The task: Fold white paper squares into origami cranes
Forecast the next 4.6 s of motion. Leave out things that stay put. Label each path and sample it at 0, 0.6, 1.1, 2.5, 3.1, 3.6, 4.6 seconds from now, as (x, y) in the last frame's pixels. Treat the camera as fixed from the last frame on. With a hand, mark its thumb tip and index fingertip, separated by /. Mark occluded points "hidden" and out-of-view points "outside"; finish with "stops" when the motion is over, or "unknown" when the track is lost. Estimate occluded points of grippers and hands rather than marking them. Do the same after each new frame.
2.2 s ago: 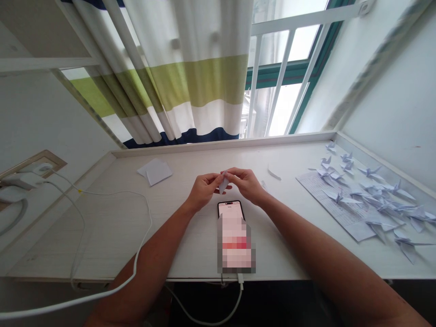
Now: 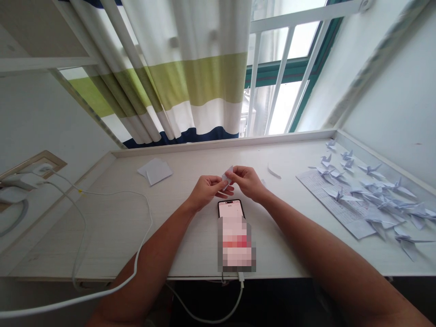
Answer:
left hand: (230, 180)/(231, 185) (232, 184)/(232, 186) (223, 181)/(226, 184) (223, 179)/(223, 174) (225, 177)/(224, 173) (221, 169)/(223, 177) (225, 176)/(218, 177)
right hand: (226, 172)/(228, 179) (225, 173)/(227, 179) (226, 172)/(224, 174) (227, 174)/(228, 170) (227, 171)/(224, 169) (225, 176)/(220, 174) (221, 178)/(223, 180)

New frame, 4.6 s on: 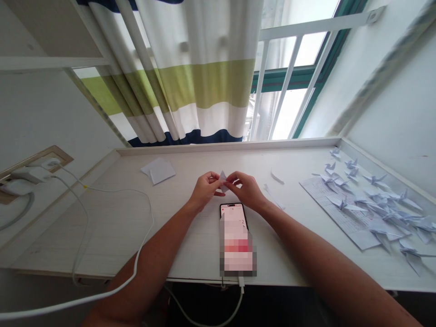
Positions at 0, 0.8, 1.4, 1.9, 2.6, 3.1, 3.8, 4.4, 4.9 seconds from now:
right hand: (225, 181)/(226, 183) (228, 178)/(226, 178) (230, 178)/(231, 176) (227, 179)/(228, 180) (227, 178)/(227, 181) (227, 179)/(229, 184) (225, 185)/(225, 178) (229, 183)/(226, 179) (230, 178)/(231, 173)

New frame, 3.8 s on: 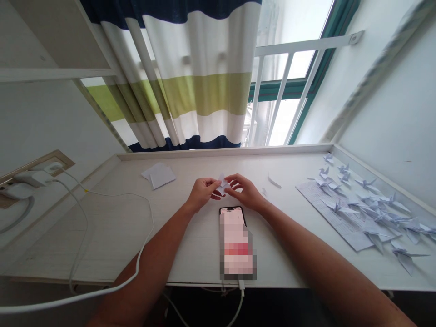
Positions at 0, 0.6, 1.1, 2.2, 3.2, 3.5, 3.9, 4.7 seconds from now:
left hand: (225, 180)/(224, 186) (227, 187)/(226, 184) (228, 188)/(225, 178) (227, 190)/(228, 182) stops
right hand: (225, 189)/(225, 182) (228, 187)/(226, 183) (229, 182)/(230, 177) (227, 188)/(227, 191) (229, 191)/(227, 192) (229, 190)/(228, 191) (229, 189)/(227, 188) (228, 191)/(229, 195)

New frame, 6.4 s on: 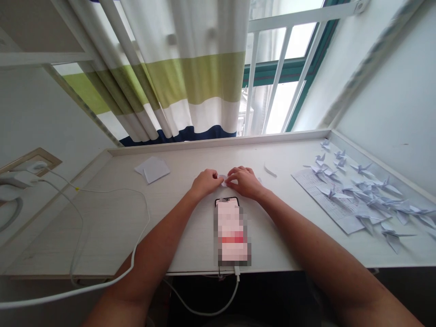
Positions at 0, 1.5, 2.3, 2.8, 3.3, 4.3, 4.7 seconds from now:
left hand: (221, 178)/(217, 183) (219, 187)/(224, 177) (222, 185)/(222, 179) (221, 186)/(221, 180) (219, 187)/(221, 185) (218, 180)/(226, 176) (221, 183)/(217, 184)

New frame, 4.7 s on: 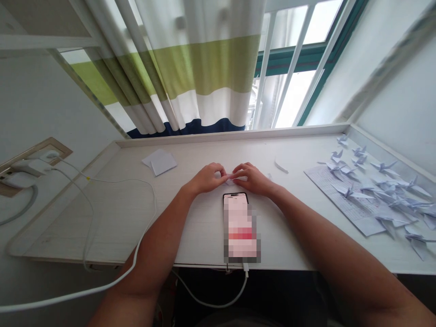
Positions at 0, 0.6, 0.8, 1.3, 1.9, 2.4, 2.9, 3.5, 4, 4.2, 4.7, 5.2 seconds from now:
small partly folded white origami paper: (230, 180) (228, 178) (227, 178) (226, 179) (226, 180) (225, 179) (225, 179) (224, 179) (226, 175) (228, 174) (229, 160) (236, 168)
left hand: (229, 177)/(226, 179) (226, 181)/(225, 182) (224, 179)/(224, 180) (221, 178)/(221, 180) (219, 177)/(220, 179) (220, 178)/(220, 179) (217, 176)/(218, 178) (217, 177)/(218, 178) (221, 175)/(220, 175) (224, 171)/(222, 171) (233, 162)/(234, 167) (241, 171)/(242, 176)
right hand: (233, 180)/(229, 179) (232, 180)/(229, 181) (234, 179)/(231, 182) (233, 179)/(230, 181) (233, 179)/(230, 181) (234, 179)/(230, 182) (234, 179)/(230, 181) (234, 179)/(230, 181) (236, 176)/(232, 171) (234, 176)/(232, 174) (231, 166)/(233, 170) (235, 165)/(231, 169)

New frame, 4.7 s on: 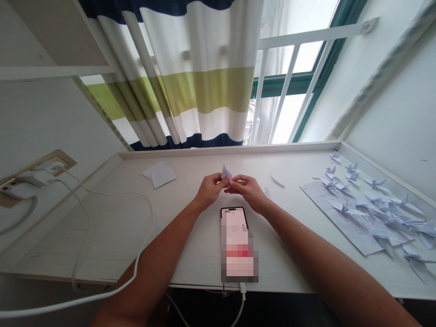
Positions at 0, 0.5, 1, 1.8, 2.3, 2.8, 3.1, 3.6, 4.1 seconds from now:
small partly folded white origami paper: (226, 174) (233, 183) (233, 187) stops
left hand: (230, 177)/(231, 181) (238, 186)/(239, 191) (240, 190)/(243, 190) (238, 183)/(243, 185) stops
right hand: (228, 181)/(230, 184) (232, 180)/(228, 184) (233, 178)/(229, 180) (235, 175)/(235, 176) (237, 174)/(235, 176) (234, 178)/(235, 178) (234, 179)/(233, 178) (233, 177)/(234, 177) (235, 173)/(235, 178)

